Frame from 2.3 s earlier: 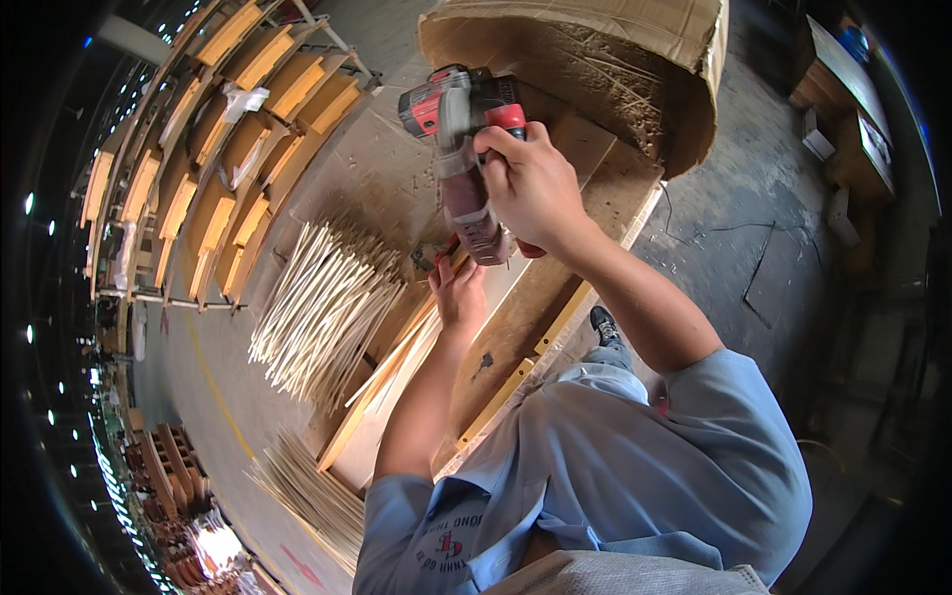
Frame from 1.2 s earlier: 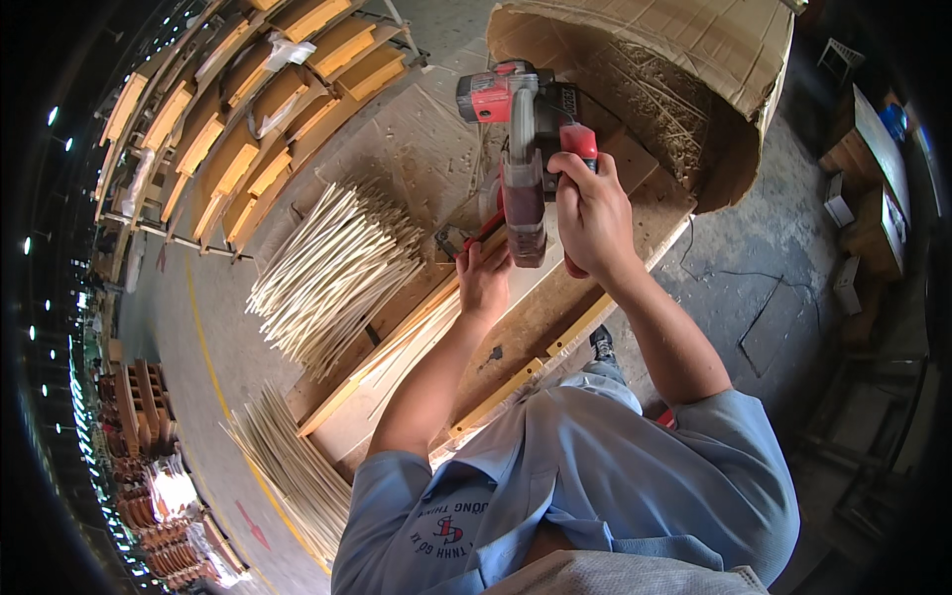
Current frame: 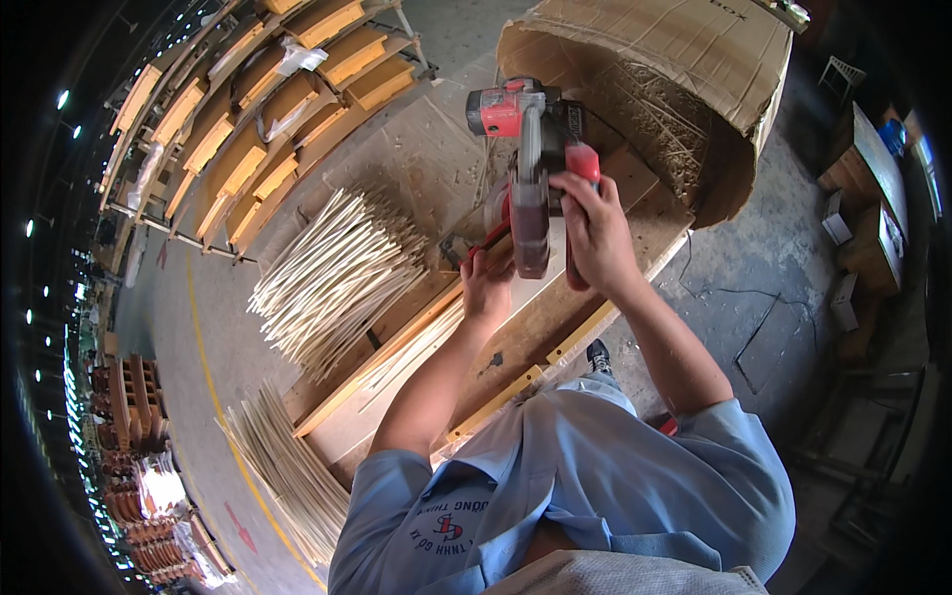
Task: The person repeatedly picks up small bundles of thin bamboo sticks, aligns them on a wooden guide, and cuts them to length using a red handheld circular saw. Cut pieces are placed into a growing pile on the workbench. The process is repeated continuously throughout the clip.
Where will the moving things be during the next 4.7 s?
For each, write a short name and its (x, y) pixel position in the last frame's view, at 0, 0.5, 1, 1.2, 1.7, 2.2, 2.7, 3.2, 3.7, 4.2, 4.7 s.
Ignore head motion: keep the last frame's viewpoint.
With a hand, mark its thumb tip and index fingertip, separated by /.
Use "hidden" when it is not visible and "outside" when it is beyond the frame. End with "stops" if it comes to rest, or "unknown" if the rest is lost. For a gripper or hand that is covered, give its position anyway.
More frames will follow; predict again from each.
red circular chop saw: (533, 153) (528, 126) stops
small bundle of bamboo sticks: (433, 332) (443, 323) (444, 325) (441, 322) (442, 319) (456, 307) (440, 318) (393, 310) (340, 268) (311, 275) hidden
left hand: (507, 276)/(516, 259) (507, 272)/(515, 258) (505, 279)/(515, 259) (506, 278)/(517, 254) (483, 303)/(486, 274) (454, 323)/(441, 293) (429, 339)/(427, 315) (400, 322)/(403, 316) (344, 281)/(332, 280) (312, 288)/(301, 285) (300, 313)/(292, 298)
right hand: (567, 201)/(558, 174) (569, 56)/(571, 45) (542, 258)/(532, 261) (527, 258)/(518, 263) (498, 246)/(498, 256) (487, 261)/(483, 260) (455, 295)/(442, 278) (462, 309)/(464, 311) (471, 312)/(472, 312) (482, 309)/(481, 306) (477, 297)/(479, 295)

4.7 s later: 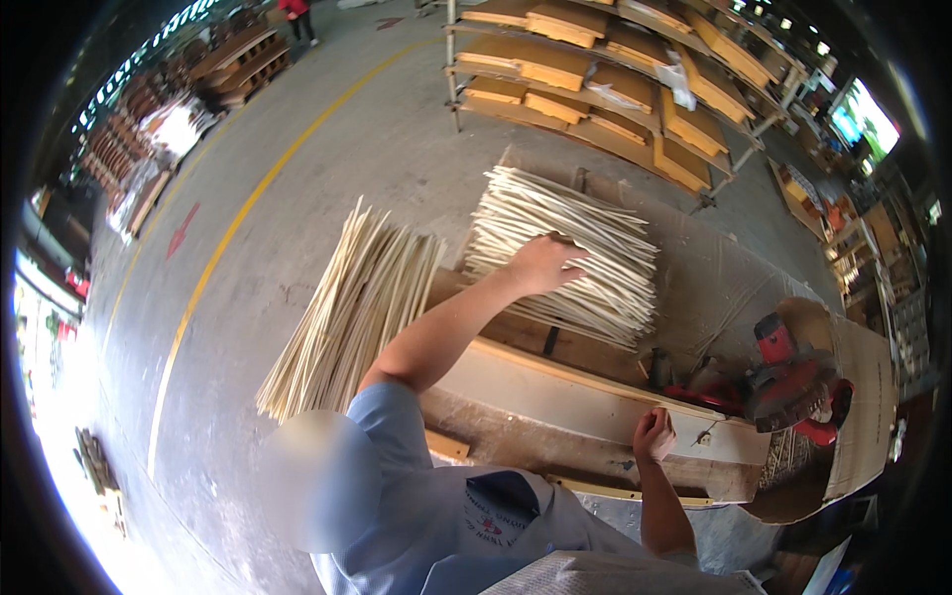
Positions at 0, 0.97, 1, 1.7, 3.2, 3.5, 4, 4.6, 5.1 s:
small bundle of bamboo sticks: hidden (412, 366) (411, 366) (424, 361) (421, 358) (420, 358) (436, 346) (514, 379) (623, 434)
left hand: (576, 270)/(578, 250) (367, 396)/(368, 388) (367, 396)/(368, 388) (364, 395)/(368, 387) (366, 397)/(369, 389) (367, 398)/(370, 387) (392, 401)/(392, 389) (591, 426)/(589, 409) (670, 474)/(667, 473)
right hand: (647, 409)/(651, 409) (401, 384)/(403, 389) (402, 383)/(405, 388) (402, 374)/(407, 383) (398, 378)/(400, 385) (397, 379)/(401, 383) (423, 384)/(427, 381) (536, 459)/(539, 455) (608, 460)/(607, 444)

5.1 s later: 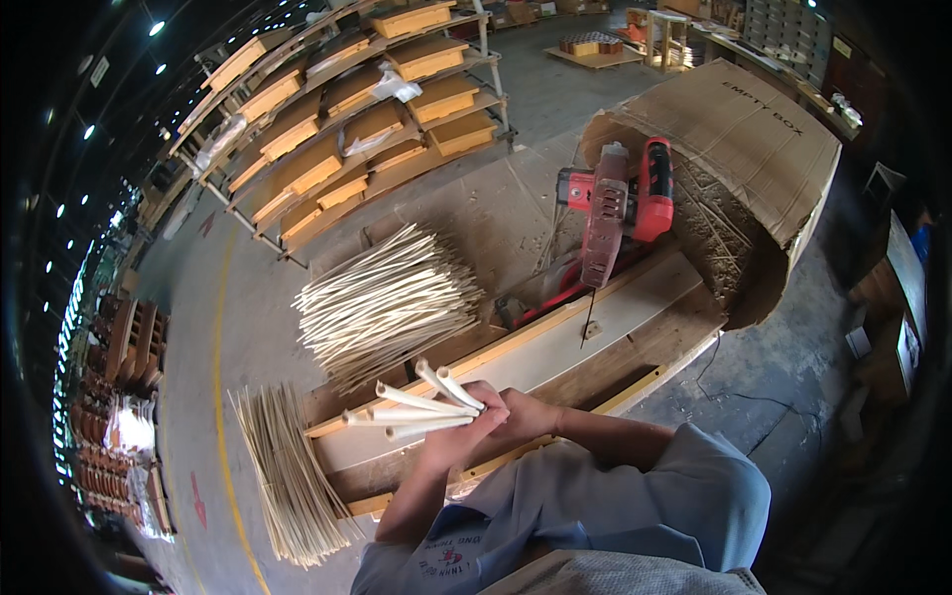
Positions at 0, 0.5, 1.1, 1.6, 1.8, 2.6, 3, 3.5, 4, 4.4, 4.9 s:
small bundle of bamboo sticks: (443, 409) (457, 372) (475, 348) (514, 418) (514, 419) (507, 376) (505, 362) (505, 362) (505, 361) (507, 359) (497, 362)
left hand: (501, 412)/(498, 413) (501, 392)/(501, 405) (500, 373)/(498, 385) (506, 433)/(484, 429) (506, 433)/(484, 430) (481, 396)/(475, 389) (478, 376)/(470, 379) (480, 371)/(467, 389) (481, 369)/(469, 382) (481, 370)/(479, 366) (538, 350)/(545, 335)
right hand: (478, 432)/(472, 420) (478, 419)/(470, 396) (474, 424)/(473, 399) (531, 420)/(529, 409) (535, 420)/(538, 413) (529, 374)/(532, 369) (533, 361)/(530, 348) (538, 363)/(535, 343) (541, 351)/(543, 337) (539, 348)/(540, 337) (548, 342)/(548, 323)

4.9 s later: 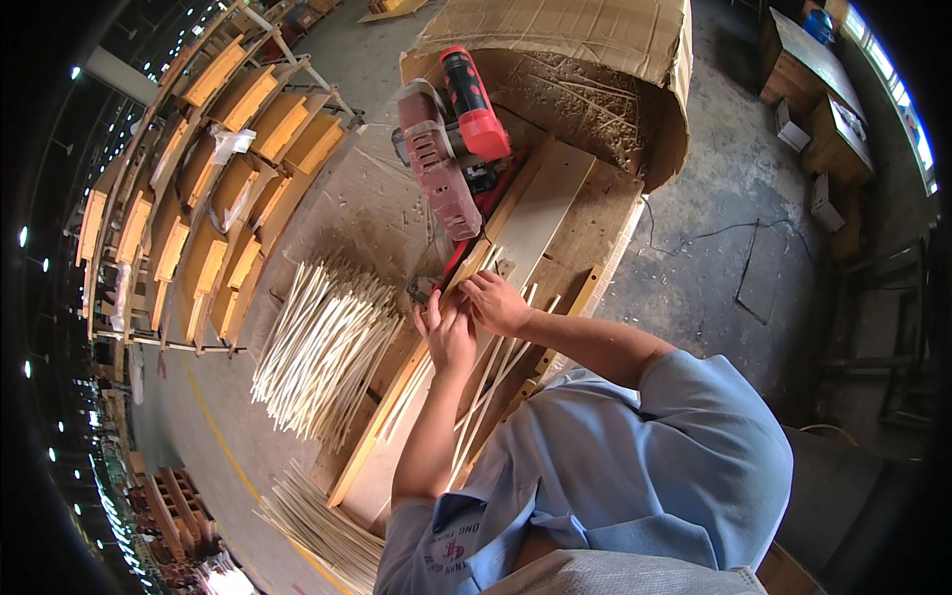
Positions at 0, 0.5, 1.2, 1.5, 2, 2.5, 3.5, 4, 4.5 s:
right hand: (470, 304)/(459, 287) (491, 260)/(488, 254) (497, 248)/(497, 244) (500, 246)/(499, 242) (506, 248)/(501, 244) (502, 253)/(498, 248) (511, 303)/(517, 295) (490, 285)/(491, 277) (507, 270)/(502, 252)

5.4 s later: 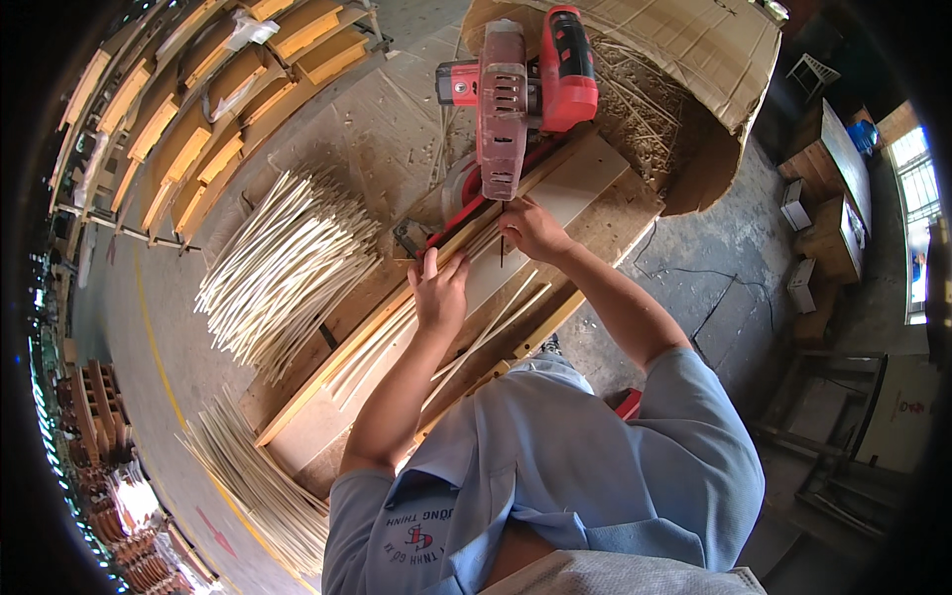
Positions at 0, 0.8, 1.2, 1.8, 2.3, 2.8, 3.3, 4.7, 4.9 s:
right hand: (506, 232)/(501, 228) (528, 267)/(523, 261) (507, 240)/(503, 232) (507, 234)/(509, 230) (510, 235)/(511, 225) (535, 277)/(533, 271) (507, 244)/(508, 242) (517, 266)/(515, 250) (503, 248)/(507, 215)

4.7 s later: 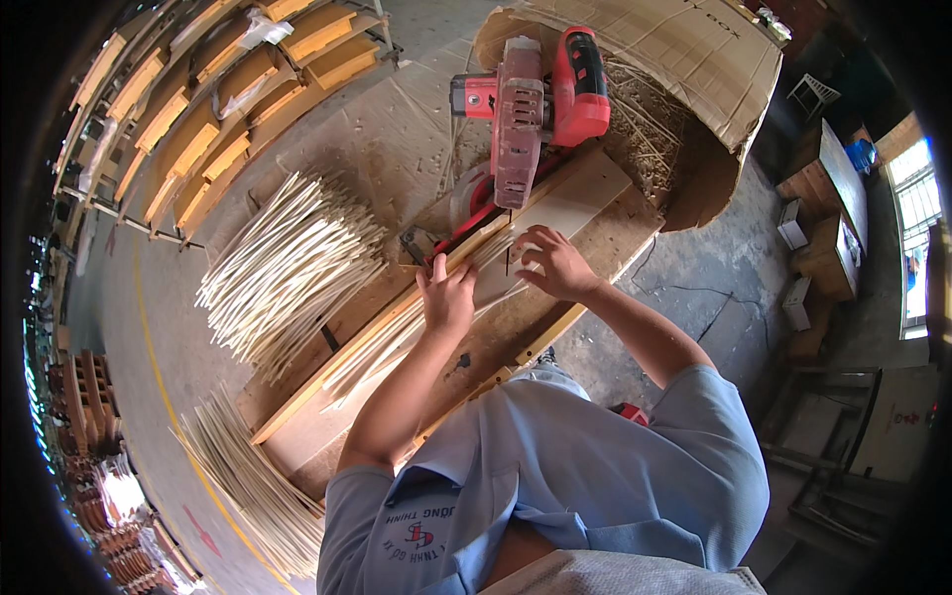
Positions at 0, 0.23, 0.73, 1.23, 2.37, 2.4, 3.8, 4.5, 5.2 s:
red circular chop saw: (527, 109) (527, 109) (527, 109) (527, 109) (523, 120) (519, 119) (522, 147) stops
right hand: (521, 275)/(519, 260) (507, 258)/(513, 226) (504, 258)/(508, 233) (507, 252)/(509, 232) (547, 55)/(557, 52) (542, 55)/(548, 56) (551, 175)/(545, 169) (555, 199)/(549, 186) (547, 225)/(544, 209)

